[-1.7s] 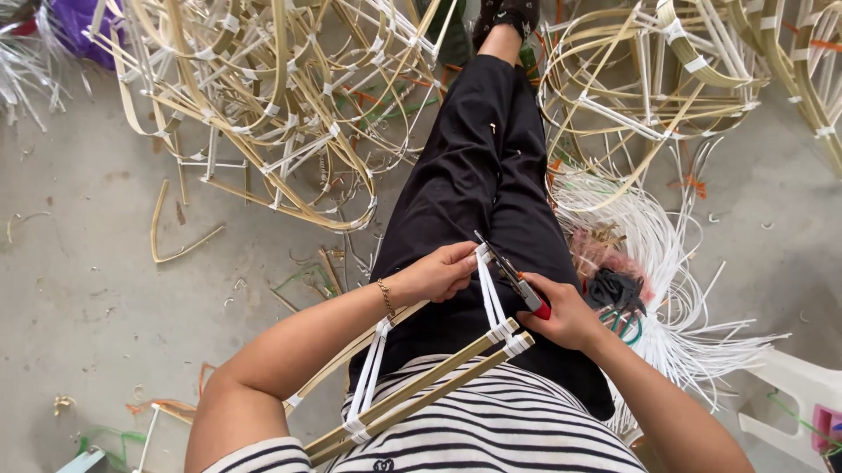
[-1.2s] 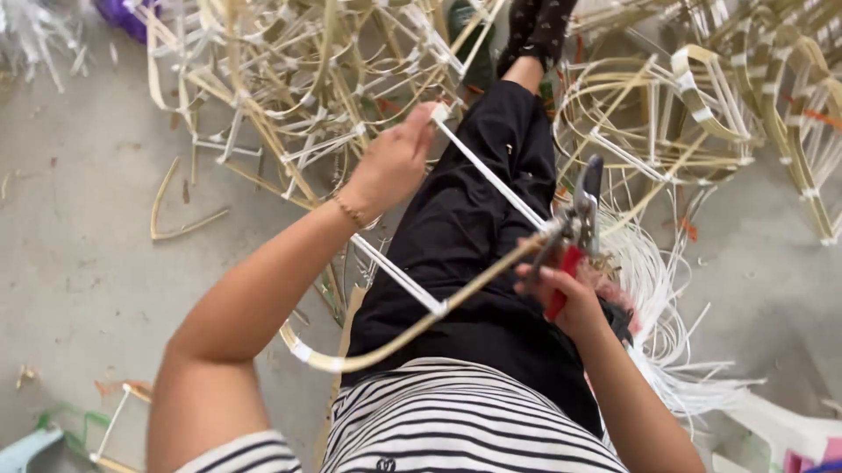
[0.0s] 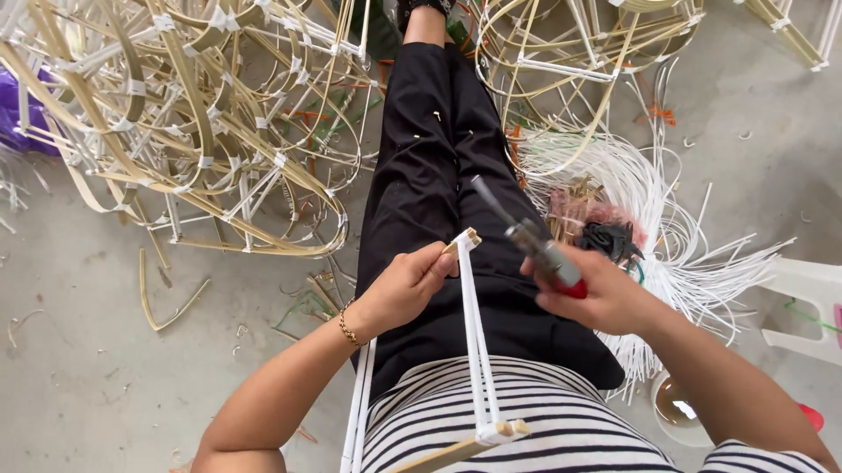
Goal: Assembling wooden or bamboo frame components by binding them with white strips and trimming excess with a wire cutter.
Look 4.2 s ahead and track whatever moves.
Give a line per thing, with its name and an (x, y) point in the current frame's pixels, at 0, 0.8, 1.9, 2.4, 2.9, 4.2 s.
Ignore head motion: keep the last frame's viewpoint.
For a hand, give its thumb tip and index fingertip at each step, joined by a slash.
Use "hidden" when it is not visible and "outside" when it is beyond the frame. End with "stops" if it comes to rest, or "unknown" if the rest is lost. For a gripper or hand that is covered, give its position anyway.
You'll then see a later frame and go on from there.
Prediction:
red-handled cutter: (537, 247) (525, 266) (508, 267) (538, 244) (566, 223) (560, 242)
U-shaped bamboo frame with white crossbars: (421, 368) (406, 372) (425, 340) (469, 291) (430, 259) hidden
left hand: (454, 258)/(450, 276) (442, 257)/(441, 285) (454, 257)/(451, 285) (482, 256)/(478, 282) (463, 172)/(459, 178) (320, 161)/(292, 121)
right hand: (539, 304)/(528, 276) (535, 322)/(506, 247) (517, 308)/(501, 270) unknown

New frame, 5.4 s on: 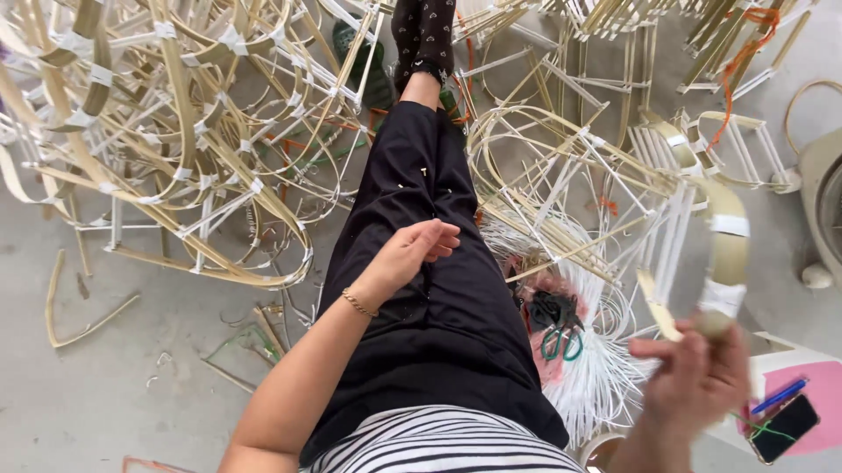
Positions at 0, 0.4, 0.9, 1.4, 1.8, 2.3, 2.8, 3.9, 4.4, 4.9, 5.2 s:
U-shaped bamboo frame with white crossbars: (691, 243) (649, 240) (388, 217) (414, 254) (422, 257) (420, 301) (430, 321) (412, 277) (151, 85) hidden hidden
U-shaped bamboo frame with white crossbars: hidden hidden hidden hidden hidden hidden hidden hidden (546, 190) (533, 173) (520, 173)
left hand: (435, 226)/(455, 234) (405, 237)/(435, 249) (289, 225)/(349, 231) (316, 253)/(341, 286) (323, 261)/(347, 295) (294, 225)/(335, 196) (340, 285)/(351, 264) (359, 314)/(374, 289) outside/(27, 110) (350, 322)/(345, 301) (351, 298)/(349, 275)
right hand: (699, 336)/(696, 318) (645, 305)/(653, 282) (457, 360)/(449, 356) (494, 293)/(495, 244) (498, 283)/(495, 247) (524, 281)/(505, 251) (533, 279)/(508, 250) (476, 341)/(488, 275) (501, 298)/(517, 254) (514, 224)/(527, 222) (548, 221)/(559, 204)

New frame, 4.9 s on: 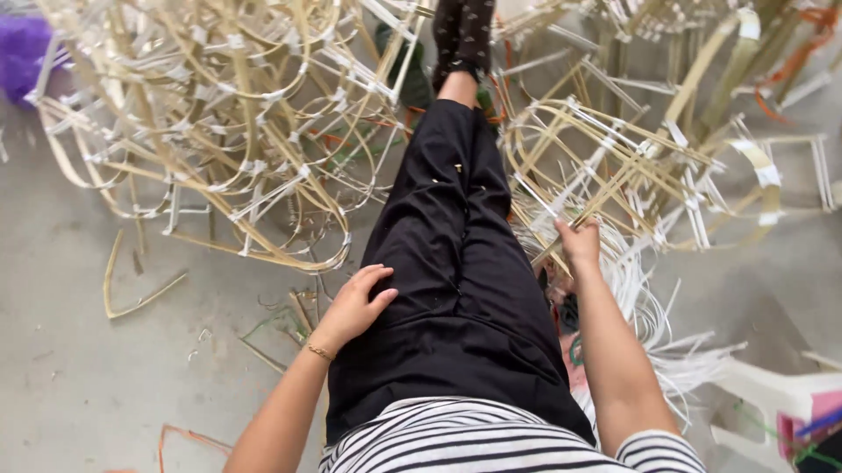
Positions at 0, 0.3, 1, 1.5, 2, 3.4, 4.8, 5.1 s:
U-shaped bamboo frame with white crossbars: (579, 171) (574, 160) (470, 212) (481, 201) (472, 197) (454, 204) (489, 235) (476, 249)
left hand: (391, 289)/(387, 270) (398, 263)/(397, 243) (374, 221)/(394, 242) (379, 236)/(394, 247) (378, 234)/(394, 248) (395, 222)/(399, 212) (401, 193)/(407, 151) (366, 188)/(374, 180)
right hand: (555, 219)/(567, 219) (599, 208)/(612, 192) (529, 259)/(540, 201) (536, 220)/(518, 218) (554, 211)/(518, 222) (513, 221)/(503, 222) (638, 180)/(570, 172) (607, 216)/(554, 216)

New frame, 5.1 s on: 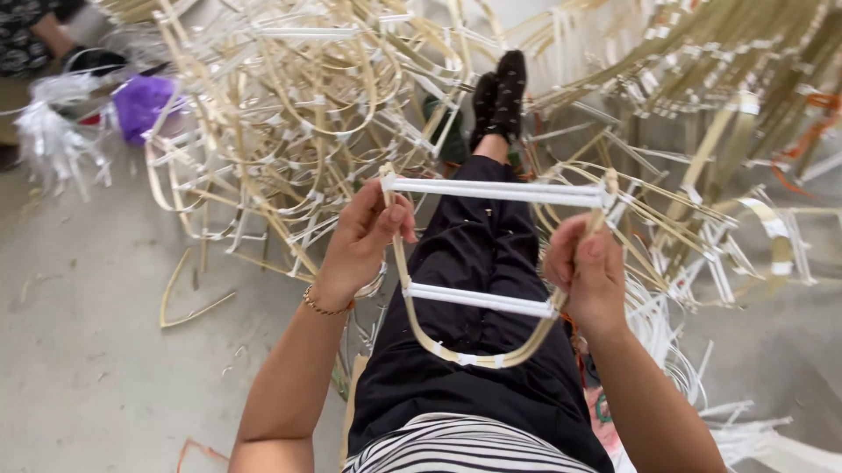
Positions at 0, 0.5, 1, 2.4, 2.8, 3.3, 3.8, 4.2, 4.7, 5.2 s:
U-shaped bamboo frame with white crossbars: (487, 269) (481, 275) (454, 281) (398, 290) (403, 291) (399, 293) (396, 296) (414, 283) (399, 283) (335, 267)
left hand: (397, 206)/(403, 203) (393, 196)/(392, 168) (370, 180)/(357, 150) (456, 229)/(474, 211) (498, 326)/(516, 306) (502, 371)/(512, 344) (505, 371)/(510, 353) (516, 369)/(530, 349) (418, 240)/(437, 227) (369, 228)/(381, 226)
right hand: (599, 241)/(556, 244) (579, 286)/(548, 274) (518, 314)/(515, 297) (687, 264)/(651, 271) (516, 318)/(511, 342) (541, 337)/(533, 368) (519, 378)/(529, 411) (537, 367)/(528, 391) (588, 384)/(610, 385) (584, 371)/(586, 369)

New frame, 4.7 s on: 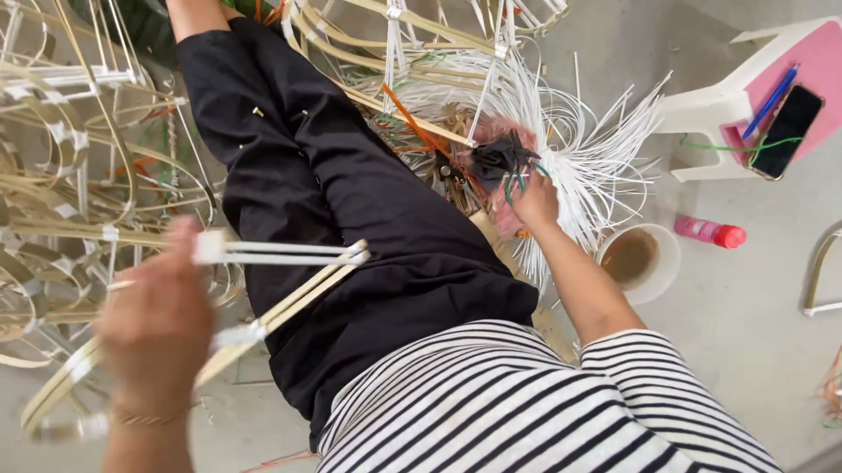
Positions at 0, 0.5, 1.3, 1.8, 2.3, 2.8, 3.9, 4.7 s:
red-handled cutter: (451, 177) (451, 177) (464, 219) (428, 268) (418, 275) (418, 208) (470, 198) (470, 198)
U-shaped bamboo frame with white crossbars: (197, 322) (159, 323) (313, 386) (325, 437) (348, 438) (310, 432) (292, 186) (255, 289)
left hand: (176, 257)/(182, 224) (151, 256)/(171, 236) (326, 261)/(318, 219) (326, 285)/(346, 270) (346, 289)/(367, 281) (295, 273)/(309, 259) (219, 218)/(204, 196) (180, 293)/(217, 256)
right hand: (513, 187)/(532, 172) (502, 180)/(503, 176) (483, 258)/(476, 212) (458, 321)/(404, 254) (448, 318)/(396, 257) (436, 255)/(423, 226) (374, 55)/(328, 64) (246, 269)/(214, 215)

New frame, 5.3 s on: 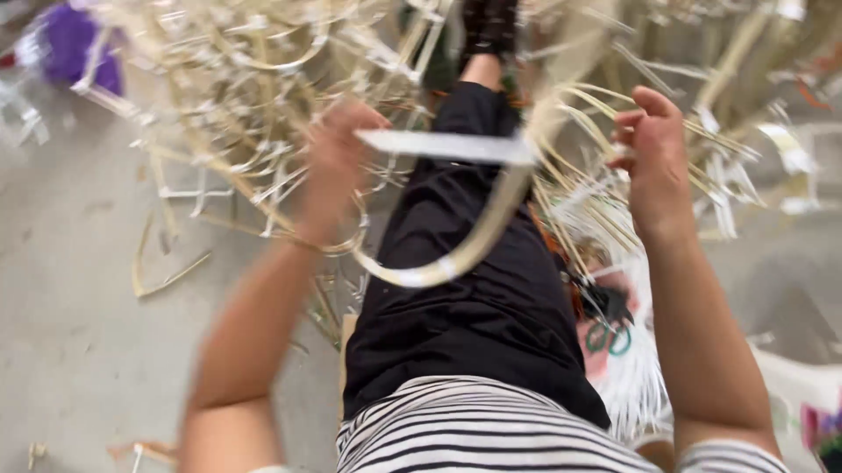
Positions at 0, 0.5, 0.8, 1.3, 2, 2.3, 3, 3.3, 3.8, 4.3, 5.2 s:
U-shaped bamboo frame with white crossbars: (763, 171) (763, 171) (802, 214) (836, 218) (523, 182) (524, 196) (483, 209) (485, 204) (477, 206) (532, 212) hidden
left hand: (368, 142)/(378, 125) (290, 105)/(278, 90) (370, 196)/(374, 182) (435, 186)/(453, 201) (412, 197)/(424, 228) (412, 209)/(419, 244) (395, 209)/(429, 221) (396, 196)/(429, 201) (403, 101)/(414, 82) (446, 166)/(436, 127) unknown
right hand: (653, 119)/(638, 98) (784, 196)/outside (820, 207)/(803, 220) outside (632, 202)/(620, 164) (616, 215)/(596, 202) (525, 256)/(543, 242) (531, 246)/(547, 238) (517, 269)/(534, 260) (667, 206)/(619, 179) (654, 276)/(655, 266)

